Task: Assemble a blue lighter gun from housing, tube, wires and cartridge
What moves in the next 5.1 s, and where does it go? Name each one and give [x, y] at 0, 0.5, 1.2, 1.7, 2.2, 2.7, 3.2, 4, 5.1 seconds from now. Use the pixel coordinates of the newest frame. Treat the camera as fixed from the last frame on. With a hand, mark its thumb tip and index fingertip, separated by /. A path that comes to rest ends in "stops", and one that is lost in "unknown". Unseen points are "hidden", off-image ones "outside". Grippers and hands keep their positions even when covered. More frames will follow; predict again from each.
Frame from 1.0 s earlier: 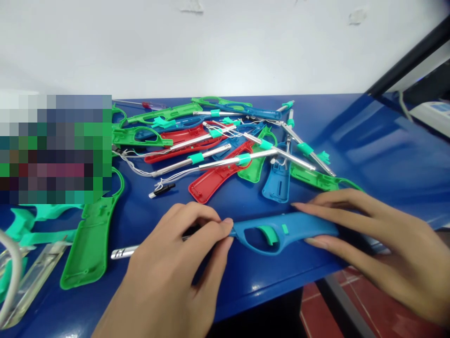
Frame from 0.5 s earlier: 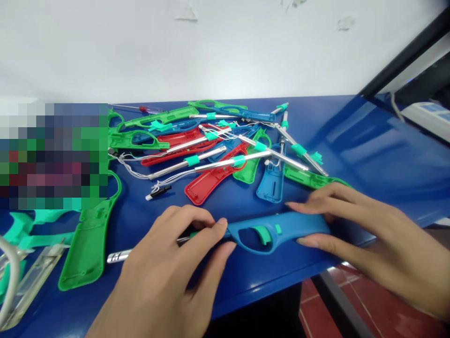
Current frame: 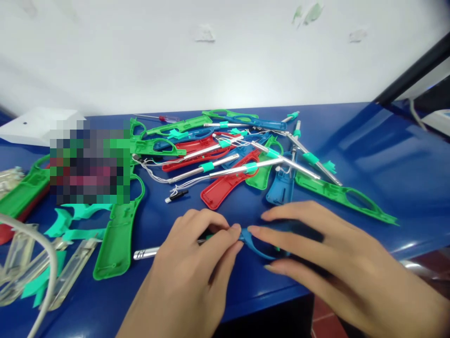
blue lighter gun with metal tube: [262, 241] [259, 243] [257, 242] [257, 241] [256, 241] [256, 241] [258, 241] [259, 239] [264, 230]
left hand: [228, 233]/[245, 235] [241, 236]/[240, 211] [219, 237]/[235, 235] [217, 242]/[232, 240] [223, 235]/[238, 242] [233, 233]/[241, 240] [232, 238]/[238, 242] [222, 242]/[243, 241] [202, 215]/[240, 215]
right hand: [280, 264]/[251, 236] [273, 259]/[249, 239] [270, 260]/[248, 237] [271, 255]/[248, 235] [272, 258]/[248, 237] [272, 261]/[249, 238] [273, 265]/[249, 235] [286, 250]/[255, 232] [290, 285]/[264, 249]

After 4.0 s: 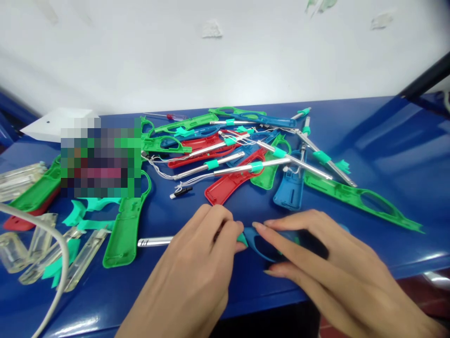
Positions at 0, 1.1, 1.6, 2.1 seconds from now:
blue lighter gun with metal tube: [262, 238] [267, 229] [286, 257] [268, 231]
left hand: [224, 240]/[245, 240] [203, 212]/[242, 213] [232, 237]/[272, 220] [213, 225]/[257, 213]
right hand: [290, 251]/[257, 231] [291, 288]/[267, 248] unknown

